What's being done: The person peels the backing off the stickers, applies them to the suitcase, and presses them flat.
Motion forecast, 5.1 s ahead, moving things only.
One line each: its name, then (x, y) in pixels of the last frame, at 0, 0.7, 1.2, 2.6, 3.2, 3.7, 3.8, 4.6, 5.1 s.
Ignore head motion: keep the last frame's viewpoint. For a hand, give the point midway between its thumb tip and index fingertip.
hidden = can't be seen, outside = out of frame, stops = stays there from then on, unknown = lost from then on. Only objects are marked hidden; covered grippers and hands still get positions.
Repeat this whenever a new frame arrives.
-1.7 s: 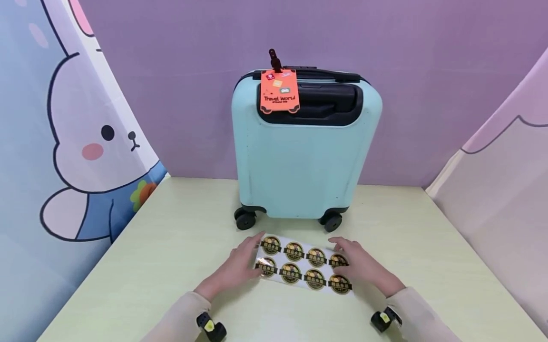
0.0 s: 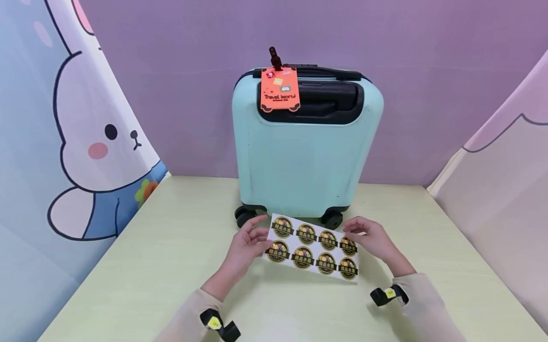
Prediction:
white sticker backing sheet: (315, 249) (315, 252) (311, 251) (311, 251) (316, 252) (319, 255) (319, 255) (314, 261) (313, 263)
round gold and black sticker: (283, 227) (288, 230) (291, 230) (292, 228) (299, 224) (304, 224) stops
round gold and black sticker: (307, 235) (308, 238) (311, 242) (312, 242) (313, 241) (311, 240) (311, 240) (302, 248) (302, 251)
left hand: (268, 229) (274, 230) (279, 232) (279, 233) (278, 233) (276, 234) (276, 233) (269, 245) (265, 251)
right hand: (345, 230) (312, 232) (293, 239) (297, 237) (307, 228) (313, 225) (314, 224) (318, 225) (318, 226)

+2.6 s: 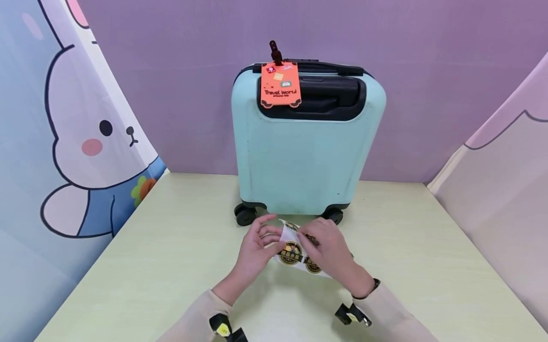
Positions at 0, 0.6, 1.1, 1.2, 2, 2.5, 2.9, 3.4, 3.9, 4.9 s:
white sticker backing sheet: (312, 250) (317, 250) (320, 253) (320, 253) (315, 259) stops
round gold and black sticker: (292, 226) (299, 222) (305, 222) (305, 222) (309, 221) (309, 222) (310, 222) (305, 219) (300, 226) (298, 227)
round gold and black sticker: (313, 240) (314, 240) (312, 239) (312, 239) (303, 246) stops
left hand: (279, 231) (278, 231) (276, 232) (276, 231) (268, 243) (265, 249) (266, 244) (280, 229) (286, 223) (285, 224)
right hand: (297, 235) (308, 226) (313, 223) (314, 223) (318, 223) (318, 224) (319, 223) (313, 222) (305, 232) (302, 242)

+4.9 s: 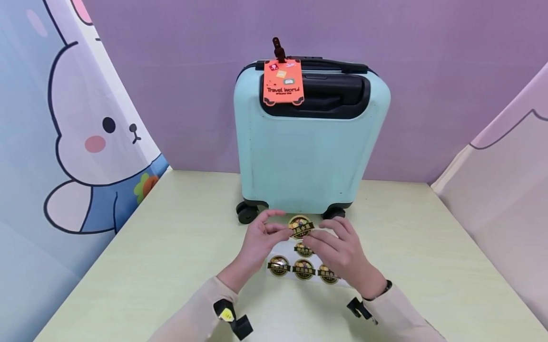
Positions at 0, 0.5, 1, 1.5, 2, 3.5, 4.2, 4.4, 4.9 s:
round gold and black sticker: (300, 226) (300, 228) (301, 230) (299, 225) (294, 210) (291, 161) (288, 152) stops
left hand: (287, 223) (287, 224) (288, 225) (282, 214) (276, 197) (274, 163) (272, 156) (273, 157) (270, 161)
right hand: (304, 241) (308, 228) (312, 229) (311, 227) (306, 213) (301, 162) (297, 153) (297, 153) (301, 155)

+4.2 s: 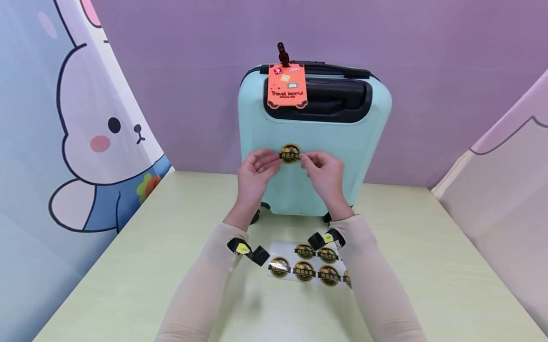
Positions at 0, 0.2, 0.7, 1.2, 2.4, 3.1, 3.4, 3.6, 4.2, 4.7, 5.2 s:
left hand: (275, 158) (275, 159) (273, 163) (272, 161) (269, 161) (269, 161) (272, 163) (274, 161) (271, 174) (274, 211) (265, 232)
right hand: (299, 156) (299, 156) (304, 157) (295, 150) (296, 152) (297, 152) (305, 152) (305, 155) (317, 167) (317, 198) (318, 233)

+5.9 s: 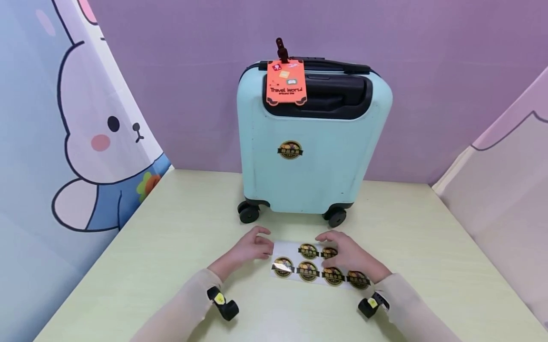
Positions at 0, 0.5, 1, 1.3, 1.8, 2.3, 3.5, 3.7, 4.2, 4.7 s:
white sticker backing sheet: (320, 264) (323, 262) (322, 255) (319, 253) (318, 253) (318, 250) (317, 248) (317, 249) (315, 246) (311, 243)
round gold and black sticker: (308, 251) (312, 248) (312, 240) (311, 237) (314, 237) (312, 234) (309, 231) (309, 231) (310, 232) (315, 229)
left hand: (269, 241) (277, 237) (278, 227) (280, 222) (278, 217) (278, 220) (277, 219) (275, 220) (271, 222) (266, 221)
right hand: (316, 252) (316, 249) (313, 241) (312, 238) (306, 241) (304, 238) (306, 235) (308, 235) (313, 229) (323, 225)

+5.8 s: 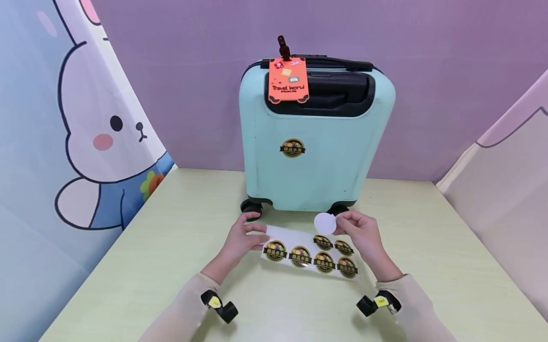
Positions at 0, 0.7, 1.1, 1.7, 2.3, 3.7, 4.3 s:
round gold and black sticker: (325, 223) (326, 222) (324, 222) (318, 219) (311, 220) (307, 223) (306, 222)
left hand: (262, 226) (256, 230) (265, 230) (296, 230) (300, 224) (294, 221) (292, 217)
right hand: (335, 219) (336, 218) (334, 220) (327, 218) (313, 225) stops

